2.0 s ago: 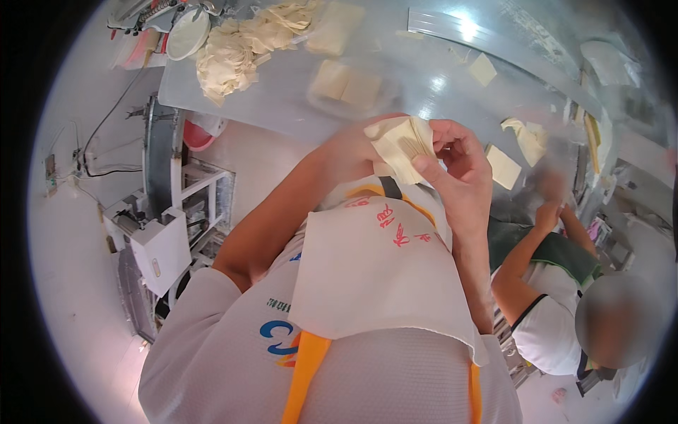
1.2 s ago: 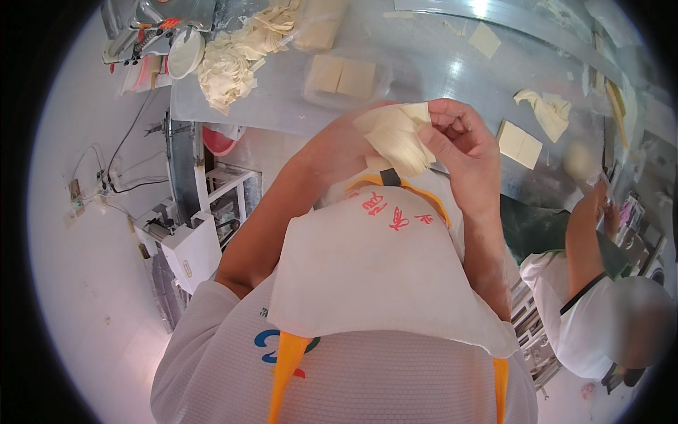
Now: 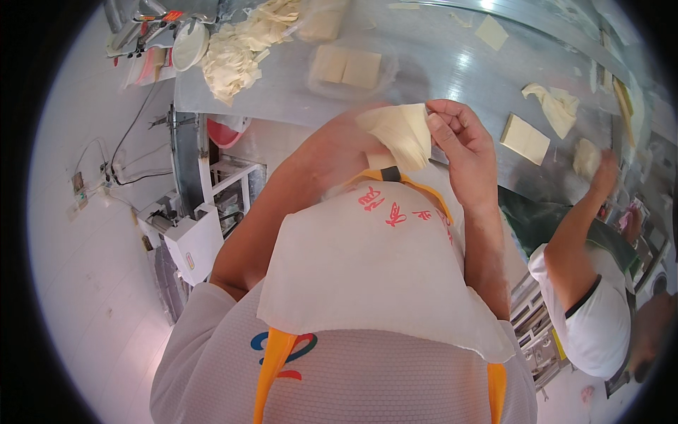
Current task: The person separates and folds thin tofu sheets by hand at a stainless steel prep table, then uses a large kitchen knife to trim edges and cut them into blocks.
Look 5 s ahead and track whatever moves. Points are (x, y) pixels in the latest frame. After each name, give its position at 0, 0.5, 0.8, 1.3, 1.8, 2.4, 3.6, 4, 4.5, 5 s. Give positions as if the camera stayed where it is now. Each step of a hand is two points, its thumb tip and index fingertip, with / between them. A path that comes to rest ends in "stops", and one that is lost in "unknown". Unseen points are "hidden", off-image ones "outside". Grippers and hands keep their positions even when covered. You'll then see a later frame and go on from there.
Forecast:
stack of square tofu sheets: (398, 134) (393, 137) (397, 133) (409, 127) (409, 116) hidden (372, 100) (328, 69) (319, 64) (323, 60)
left hand: (398, 145)/(409, 127) (385, 149)/(395, 126) (388, 141)/(389, 123) (395, 135)/(383, 120) (399, 129)/(382, 118) (378, 125)/(381, 131) (370, 94)/(390, 87) (336, 71)/(334, 68) (327, 68)/(319, 68) (324, 68)/(321, 73)
right hand: (430, 123)/(429, 106) (422, 116)/(405, 112) (420, 113)/(398, 114) (425, 102)/(386, 114) (413, 117)/(395, 104) (464, 82)/(454, 70) (391, 88)/(389, 85) (343, 59)/(341, 50) (335, 52)/(337, 46) (339, 52)/(338, 44)

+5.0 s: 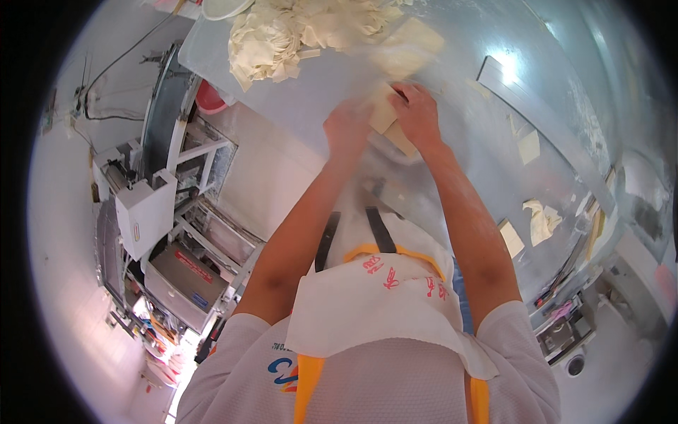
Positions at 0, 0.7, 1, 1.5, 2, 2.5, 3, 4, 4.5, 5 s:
stack of square tofu sheets: hidden (494, 229) (468, 236) (435, 240) (534, 228) (547, 208) (554, 215) (557, 246) (546, 235) (525, 249)
left hand: (370, 106)/(361, 106) (387, 228)/(385, 229) (432, 249)/(427, 244) (427, 241)/(427, 229) (517, 204)/(517, 197) (529, 187)/(524, 180) (543, 199)/(541, 186) (557, 235)/(557, 221) (537, 205)/(533, 186) (528, 231)/(521, 210)
right hand: (393, 97)/(395, 87) (505, 226)/(509, 218) (478, 233)/(485, 228) (464, 242)/(461, 237) (494, 257)/(490, 253) (498, 253)/(495, 248) (498, 235)/(494, 230) (543, 220)/(536, 186) (559, 228)/(547, 209) (529, 252)/(529, 230)

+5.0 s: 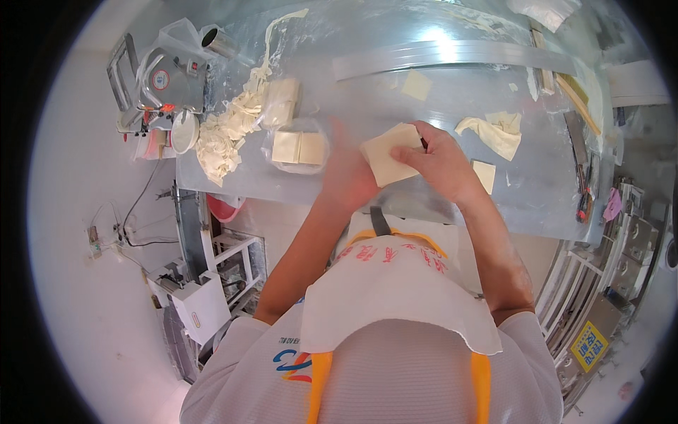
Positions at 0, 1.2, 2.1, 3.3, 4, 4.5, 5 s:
stack of square tofu sheets: (393, 154) (355, 169) (357, 174) (353, 175) (349, 187) (331, 187) (321, 186)
left hand: (373, 138)/(394, 132) (363, 187)/(378, 143) (349, 189)/(378, 138) (353, 181)/(376, 141) (342, 207)/(371, 156) (324, 215)/(354, 151) (312, 211)/(342, 157)
right hand: (393, 152)/(396, 138) (379, 186)/(379, 175) (394, 173)/(391, 164) (384, 183)/(385, 169) (381, 180)/(372, 170) (358, 181)/(358, 165) (347, 181)/(326, 169)

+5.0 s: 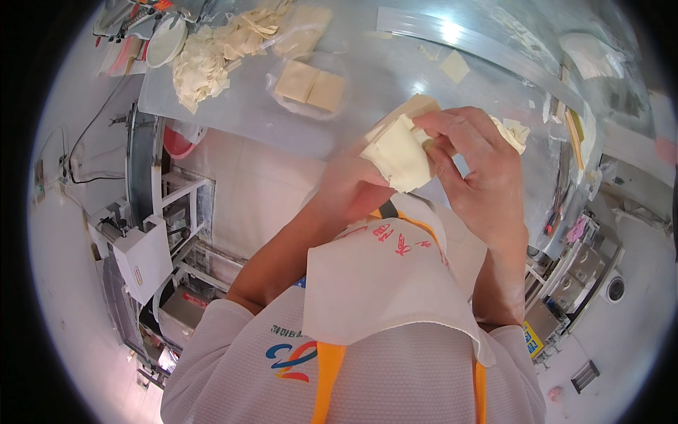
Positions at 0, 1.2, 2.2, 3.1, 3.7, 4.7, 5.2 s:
stack of square tofu sheets: (400, 143) (395, 132) (378, 150) (380, 139) (350, 141) (403, 134) (384, 138)
thin bunch of tofu sheets: hidden hidden hidden (417, 169) (417, 144) stops
left hand: (384, 172)/(426, 117) (397, 168)/(415, 108) (401, 173)/(396, 142) (377, 149)/(385, 125) (344, 137)/(354, 122) (401, 137)/(409, 116) (384, 136)/(390, 117)
right hand: (437, 148)/(427, 128) (407, 145)/(422, 126) (386, 163)/(388, 145) (425, 167)/(427, 162) (427, 135)/(424, 142) (426, 157)/(436, 142) (428, 90)/(432, 70)

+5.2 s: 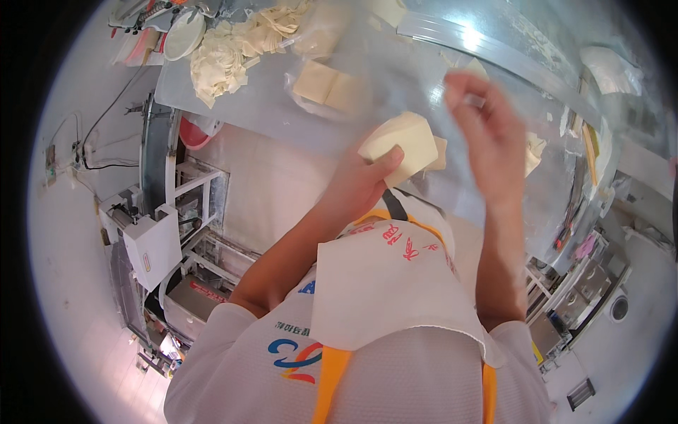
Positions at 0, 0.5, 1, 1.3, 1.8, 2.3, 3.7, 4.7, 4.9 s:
stack of square tofu sheets: (400, 147) (415, 149) (430, 167) (402, 168) (347, 103) (344, 95) stops
thin bunch of tofu sheets: (439, 153) (439, 153) (439, 153) (439, 153) (439, 153) (439, 153) (429, 157) (412, 192) (413, 188)
left hand: (401, 146)/(408, 125) (416, 163)/(421, 135) (426, 173)/(433, 148) (401, 160)/(413, 155) (346, 112)/(354, 111) (345, 102)/(350, 111) (414, 181)/(413, 184) (412, 188)/(420, 184) (400, 174)/(418, 177)
right hand: (448, 103)/(453, 83) (444, 169)/(451, 153) (451, 179)/(462, 168) (429, 144)/(406, 155) (355, 97)/(360, 92) (350, 86)/(353, 81) (441, 161)/(441, 154) (428, 184)/(428, 176) (432, 181)/(431, 173)

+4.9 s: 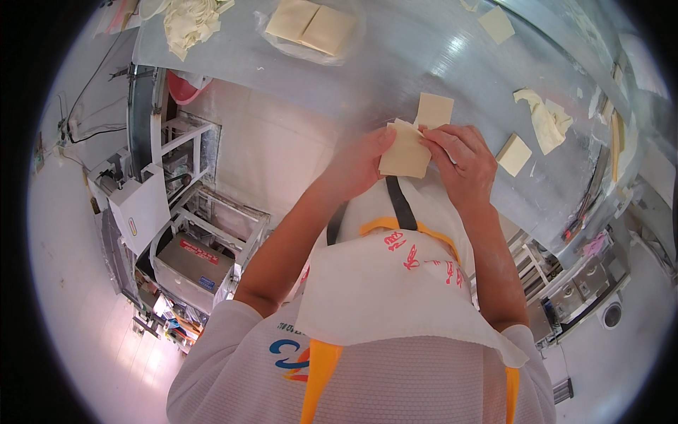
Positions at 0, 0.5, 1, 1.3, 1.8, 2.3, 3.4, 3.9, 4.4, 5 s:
thin bunch of tofu sheets: (405, 149) (401, 150) (398, 139) (399, 82) (386, 102) (411, 97) (378, 127) (389, 128) (409, 128) (409, 135)
square tofu sheet: (434, 110) (434, 110) (434, 110) (434, 110) (434, 110) (434, 110) (430, 116) (443, 106) (422, 115) (412, 131)
torn tofu scrap: hidden hidden hidden (417, 74) (426, 41) stops
left hand: (390, 130)/(414, 135) (392, 133)/(411, 137) (382, 114)/(410, 122) (389, 61)/(401, 70) (362, 78)/(384, 85) (392, 82)/(417, 91) (368, 116)/(382, 115) (383, 114)/(399, 117) (399, 101)/(425, 105) (408, 136)/(423, 124)
right hand: (431, 142)/(430, 132) (418, 139)/(416, 121) (429, 142)/(427, 134) (462, 147)/(463, 135) (474, 123)/(477, 110) (405, 138)/(397, 120) (441, 111)/(440, 102) (457, 120)/(457, 99) (428, 145)/(418, 131) (432, 145)/(431, 125)

